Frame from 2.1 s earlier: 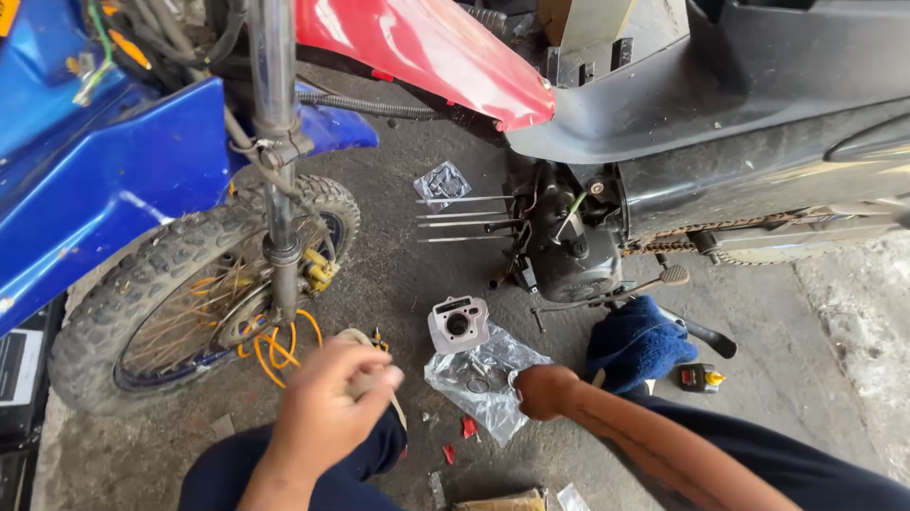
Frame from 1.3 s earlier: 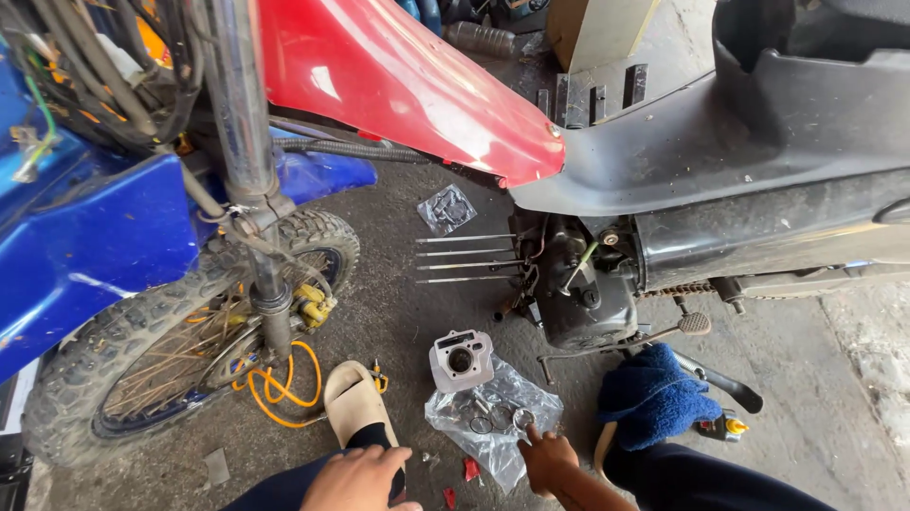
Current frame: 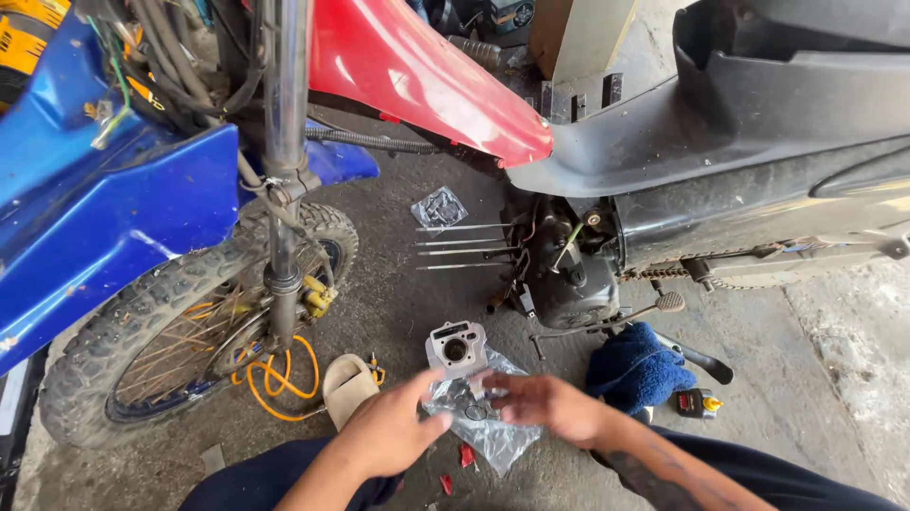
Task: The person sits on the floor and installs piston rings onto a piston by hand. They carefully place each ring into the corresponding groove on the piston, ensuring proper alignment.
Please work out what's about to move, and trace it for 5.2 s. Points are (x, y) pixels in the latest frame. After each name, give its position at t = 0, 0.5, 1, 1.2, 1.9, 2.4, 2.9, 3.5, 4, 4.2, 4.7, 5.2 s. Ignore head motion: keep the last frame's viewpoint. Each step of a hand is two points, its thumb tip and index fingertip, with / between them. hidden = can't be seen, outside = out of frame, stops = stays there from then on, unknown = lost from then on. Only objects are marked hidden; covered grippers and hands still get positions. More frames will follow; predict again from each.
silver piston: (481, 383) (438, 352) (428, 374) (421, 377) (463, 392) (451, 381) (438, 391) (432, 383) (468, 357) (472, 332) (463, 348) (459, 361)
shiny silver piston ring: hidden hidden hidden hidden hidden hidden hidden (482, 364) (510, 296) (514, 278) (489, 309) (475, 322)
left hand: (443, 422)/(437, 371) (464, 372)/(439, 316) (441, 392)/(425, 351) (438, 393)/(421, 354) (474, 412)/(462, 366) (463, 398)/(449, 359) (449, 407)/(433, 372) (445, 394)/(447, 376) (507, 360)/(507, 343) (511, 329)/(504, 324) (477, 310)/(488, 316) (464, 323)/(478, 331)
right hand: (507, 414)/(480, 386) (493, 356)/(473, 358) (501, 398)/(488, 390) (505, 428)/(487, 408) (502, 423)/(505, 412) (497, 395)/(501, 393) (502, 395)/(499, 384) (486, 373)/(478, 363) (510, 313)/(502, 296) (517, 290)/(511, 279) (513, 312)/(497, 337) (494, 342)/(471, 314)

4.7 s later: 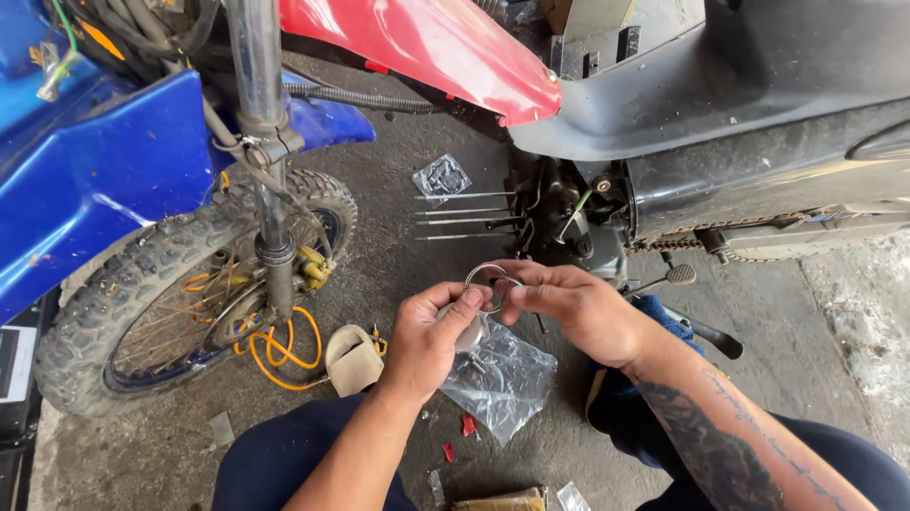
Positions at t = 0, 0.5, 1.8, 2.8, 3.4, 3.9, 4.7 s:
silver piston: (464, 329) (458, 343) (445, 357) (456, 377) (453, 352) (475, 347) (476, 350)
brassy ridged piston ring: hidden hidden (477, 328) (493, 333) (490, 312) (506, 306) (518, 316)
shiny silver piston ring: (491, 288) (475, 302) (483, 329) (503, 336) (499, 314) (533, 307) (524, 317)
left hand: (478, 289)/(490, 296) (464, 303)/(480, 311) (460, 335)/(474, 328) (473, 344)/(487, 353) (473, 323)/(482, 318) (488, 313)/(508, 318) (502, 328)/(509, 323)
right hand: (517, 291)/(500, 318) (496, 323)/(471, 294) (507, 377)/(502, 374) (545, 323)/(535, 329) (563, 301)/(547, 295) (556, 303)/(545, 309) (538, 324)/(540, 327)

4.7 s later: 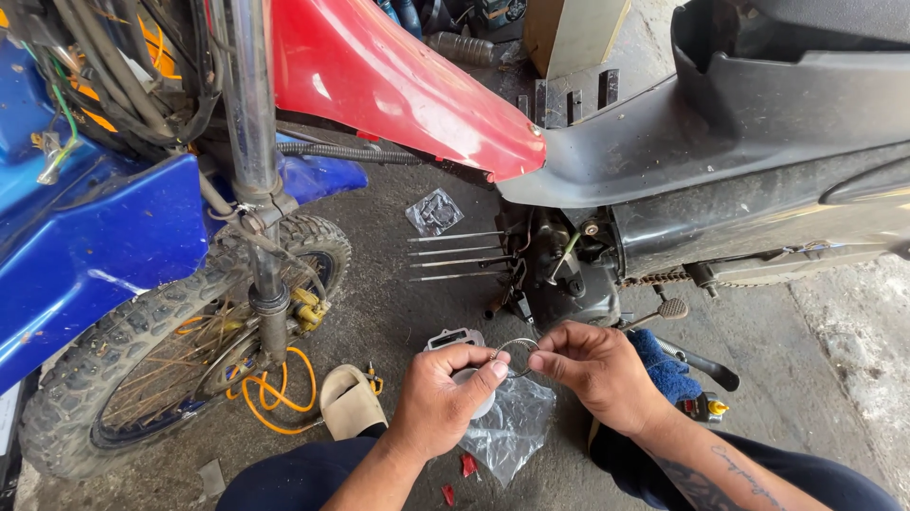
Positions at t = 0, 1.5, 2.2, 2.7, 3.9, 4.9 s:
silver piston: (475, 393) (467, 396) (456, 375) (430, 388) (435, 382) (398, 408)
brassy ridged piston ring: (516, 356) (487, 356) (475, 338) (450, 350) (457, 337) (422, 361)
shiny silver piston ring: (522, 358) (527, 364) (541, 366) (530, 397) hidden hidden
left hand: (500, 372)/(507, 364) (497, 384)/(499, 383) (474, 360)/(476, 365) (447, 368)/(451, 368) (458, 359)/(455, 361) (418, 385)/(421, 386)
right hand: (536, 362)/(538, 366) (548, 363)/(544, 363) (560, 356)/(551, 363) (525, 403)/(525, 401) (522, 373)/(513, 357) (519, 393)/(516, 391)

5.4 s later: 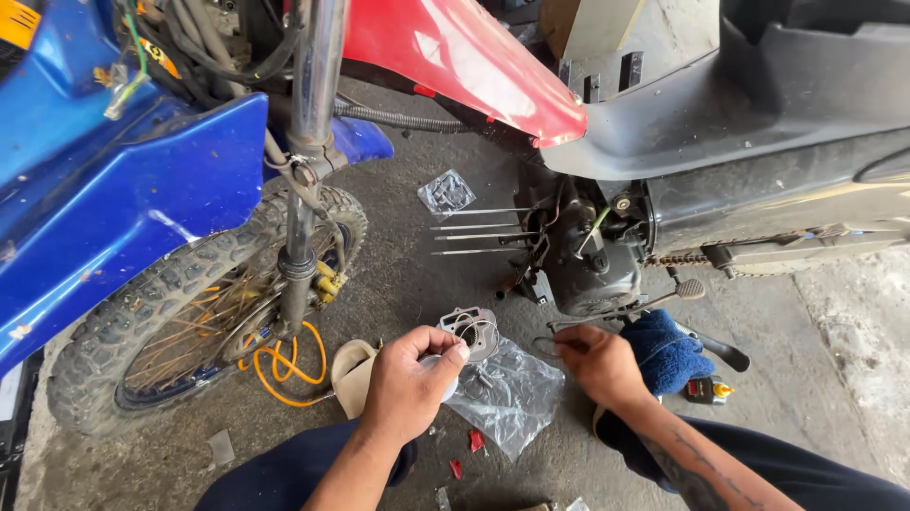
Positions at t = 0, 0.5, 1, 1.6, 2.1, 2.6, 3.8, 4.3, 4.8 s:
silver piston: (441, 378) (427, 382) (395, 377) (378, 395) (382, 409) (391, 408) hidden hidden hidden
brassy ridged piston ring: (458, 329) (450, 331) (433, 345) (412, 361) (418, 371) (427, 374) hidden hidden (437, 321)
thin dark piston ring: (550, 345) (568, 339) hidden hidden hidden hidden hidden hidden hidden
left hand: (461, 353)/(461, 356) (447, 356)/(448, 356) (426, 366)/(428, 365) (409, 390)/(406, 386) (413, 402)/(411, 399) (423, 405)/(418, 402) unknown
right hand: (559, 353)/(555, 341) (568, 339)/(566, 336) (544, 410)/(546, 410) (506, 420)/(486, 399) (505, 425)/(502, 409) (505, 431)/(504, 416) (490, 413)/(481, 391) (488, 399)/(490, 403) (496, 385)/(473, 387)

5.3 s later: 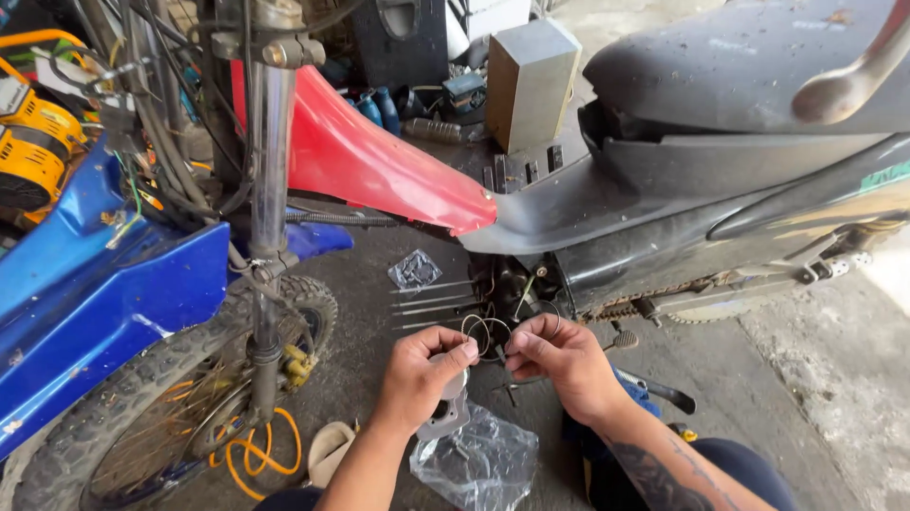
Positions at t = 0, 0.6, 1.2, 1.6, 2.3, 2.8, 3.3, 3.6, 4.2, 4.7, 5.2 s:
silver piston: (451, 379) (450, 387) (447, 391) (447, 396) (446, 397) (447, 396) (449, 370) (472, 365) (475, 366) (474, 370) (467, 365)
brassy ridged piston ring: (475, 335) (474, 345) (479, 347) (473, 347) (474, 346) (479, 359) (478, 381) (488, 360) (487, 358) (482, 359) (476, 360)
thin dark piston ring: (495, 339) (497, 351) (524, 327) (530, 321) (516, 367) (522, 338) (516, 350) (515, 380) (521, 374) (520, 384) (513, 386)
left hand: (469, 351)/(472, 353) (467, 363)/(472, 363) (473, 367)/(470, 362) (464, 356)/(468, 359) (461, 356)/(466, 358) (458, 357)/(466, 360) (439, 383)/(452, 338) (459, 367)/(469, 337) (473, 383)/(472, 333) (460, 372)/(468, 323) (465, 380)/(469, 333)
right hand: (521, 339)/(518, 345) (517, 353)/(517, 359) (509, 350)/(512, 354) (513, 344)/(517, 344) (519, 346)/(512, 339) (503, 360)/(503, 359) (505, 380)/(499, 378) (507, 359)/(502, 357) (508, 356)/(509, 360) (510, 356)/(508, 362) (505, 357)/(500, 365)

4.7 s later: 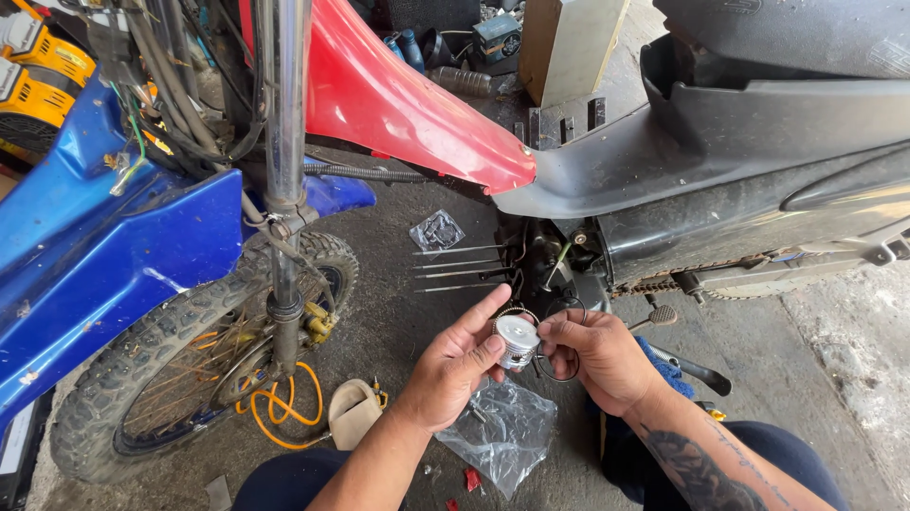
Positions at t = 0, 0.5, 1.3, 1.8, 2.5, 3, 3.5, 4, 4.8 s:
silver piston: (513, 342) (506, 337) (505, 338) (505, 345) (520, 360) (511, 351) (511, 341) (508, 339) (518, 363)
brassy ridged piston ring: (518, 329) (514, 331) (506, 339) (508, 346) (521, 360) (511, 351) (512, 341) (509, 333) (527, 362)
thin dark piston ring: (557, 359) (550, 361) (545, 371) (543, 372) (549, 345) (554, 325) (558, 321) (569, 319) (556, 327)
left hand: (499, 343)/(509, 291) (504, 352)/(509, 302) (511, 370)/(508, 303) (507, 376)/(514, 298) (511, 389)/(514, 302) (517, 383)/(518, 308) (506, 366)/(510, 310) (489, 340)/(506, 308) (501, 341)/(514, 349)
right hand: (549, 329)/(547, 335) (544, 330)/(538, 337) (544, 337)/(530, 342) (536, 343)/(522, 347) (539, 332)/(532, 352) (536, 342)/(523, 350) (542, 337)/(530, 347) (528, 368)/(526, 321) (531, 402)/(524, 335)

